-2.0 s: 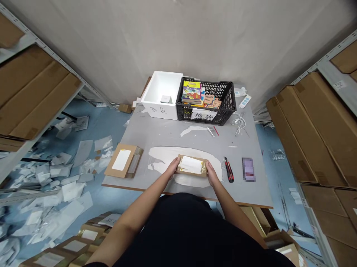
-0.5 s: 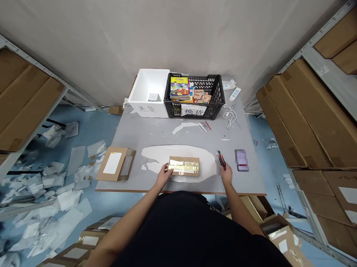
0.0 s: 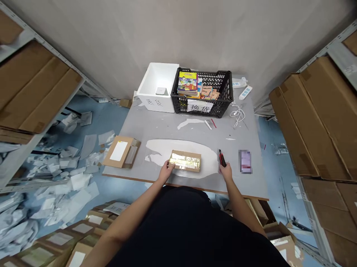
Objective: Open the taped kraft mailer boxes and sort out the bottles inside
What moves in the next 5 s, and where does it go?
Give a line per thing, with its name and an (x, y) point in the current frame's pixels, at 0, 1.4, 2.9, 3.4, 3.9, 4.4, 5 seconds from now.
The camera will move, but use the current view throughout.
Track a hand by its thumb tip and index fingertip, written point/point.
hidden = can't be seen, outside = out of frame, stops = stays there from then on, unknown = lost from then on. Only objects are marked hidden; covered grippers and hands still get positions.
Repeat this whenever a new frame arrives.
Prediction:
red and black utility knife: hidden (180, 159) (215, 169) (213, 169) (210, 170) (210, 170) (209, 173)
left hand: (175, 164)/(172, 160) (176, 169)/(177, 166) (176, 168)/(178, 166) (182, 170)/(189, 155) stops

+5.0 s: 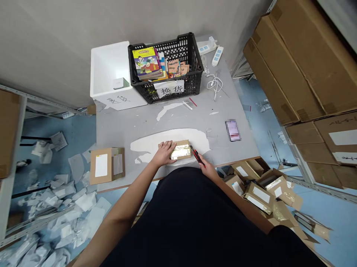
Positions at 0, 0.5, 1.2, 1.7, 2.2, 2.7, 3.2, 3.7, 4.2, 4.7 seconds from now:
red and black utility knife: (197, 156) (198, 158) (202, 161) (213, 159) (186, 133) (199, 143) (199, 136) (204, 148) stops
left hand: (175, 160)/(177, 144) (175, 161)/(177, 144) (175, 161)/(176, 145) (177, 160)/(176, 143) (178, 152)/(170, 144) (173, 148)/(169, 135) (175, 160)/(173, 144) (181, 159)/(181, 142) stops
right hand: (200, 164)/(198, 154) (201, 165)/(199, 155) (204, 167)/(201, 157) (213, 164)/(212, 157) (186, 136)/(185, 134) (198, 144)/(198, 142) (200, 140)/(199, 136) (206, 153)/(205, 145) (207, 154)/(205, 146) (206, 157)/(205, 148)

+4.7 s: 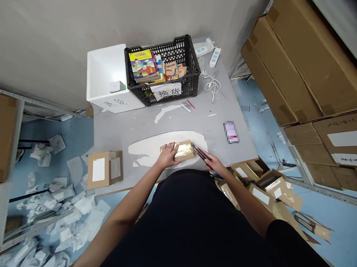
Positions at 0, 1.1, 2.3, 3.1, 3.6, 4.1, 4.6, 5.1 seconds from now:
small taped kraft box: (180, 151) (179, 152) (178, 152) (178, 152) (177, 152) (177, 145) (179, 149) (181, 155)
red and black utility knife: (202, 154) (203, 162) (201, 158) (209, 149) (207, 146) stops
left hand: (179, 162)/(179, 145) (179, 163)/(180, 146) (179, 163)/(179, 146) (177, 159)/(173, 144) (157, 148)/(164, 150) (162, 144)/(162, 142) (164, 154)/(164, 156) (169, 161)/(166, 158)
right hand: (204, 160)/(203, 151) (206, 167)/(204, 157) (203, 164)/(202, 155) (212, 150)/(212, 148) (199, 145)/(199, 142) (189, 140)/(191, 135) (194, 149)/(196, 145) (209, 150)/(211, 146)

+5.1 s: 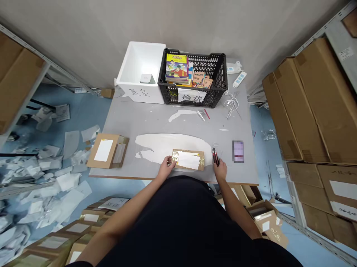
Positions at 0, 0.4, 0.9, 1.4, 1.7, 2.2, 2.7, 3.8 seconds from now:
red and black utility knife: (215, 156) (214, 157) (186, 160) (184, 160) (185, 159) (186, 160) (188, 161) (216, 170)
right hand: (215, 163)/(217, 160) (214, 161)/(215, 159) (193, 164)/(185, 157) (193, 163)/(182, 160) (195, 163)/(182, 160) (198, 163)/(183, 160) (198, 165)/(185, 161) (230, 175)/(212, 168)

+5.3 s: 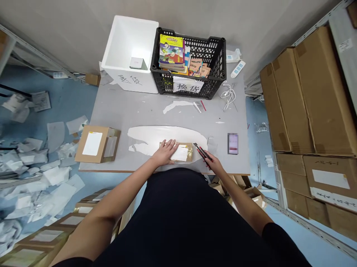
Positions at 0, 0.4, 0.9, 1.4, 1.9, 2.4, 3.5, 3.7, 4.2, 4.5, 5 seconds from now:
red and black utility knife: (203, 154) (202, 157) (201, 160) (199, 160) (199, 163) (198, 170) (199, 162) (199, 163) (199, 168) (198, 170) (199, 152)
left hand: (174, 163)/(180, 145) (173, 163)/(178, 146) (174, 163)/(178, 146) (174, 163)/(179, 145) (174, 162)/(178, 145) (174, 162)/(178, 146) (174, 161)/(178, 145) (174, 162)/(178, 146) (173, 162)/(178, 146) (174, 162)/(178, 145) (180, 158)/(176, 141)
right hand: (206, 159)/(205, 151) (204, 162)/(203, 155) (203, 166)/(203, 158) (201, 167)/(201, 157) (201, 171)/(200, 160) (201, 177)/(199, 166) (201, 169)/(200, 159) (201, 171)/(200, 160) (200, 175)/(200, 164) (200, 177)/(199, 168) (200, 154)/(197, 152)

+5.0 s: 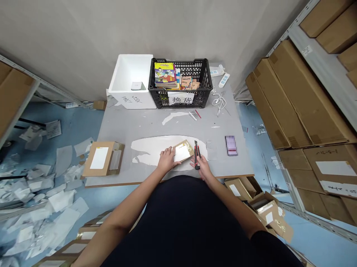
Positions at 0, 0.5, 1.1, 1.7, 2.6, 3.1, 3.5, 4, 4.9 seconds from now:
red and black utility knife: (197, 154) (192, 139) (198, 143) (202, 156) (204, 159) (205, 161) (205, 161) (205, 157) (205, 164)
left hand: (180, 162)/(175, 147) (173, 152)/(168, 142) (172, 159)/(166, 146) (176, 165)/(181, 147) stops
right hand: (198, 155)/(195, 154) (191, 143)/(190, 141) (197, 146)/(198, 145) (203, 159)/(203, 154) (205, 164)/(204, 156) (206, 163)/(204, 156) (207, 165)/(205, 157) (207, 161)/(205, 154) (206, 171)/(205, 160)

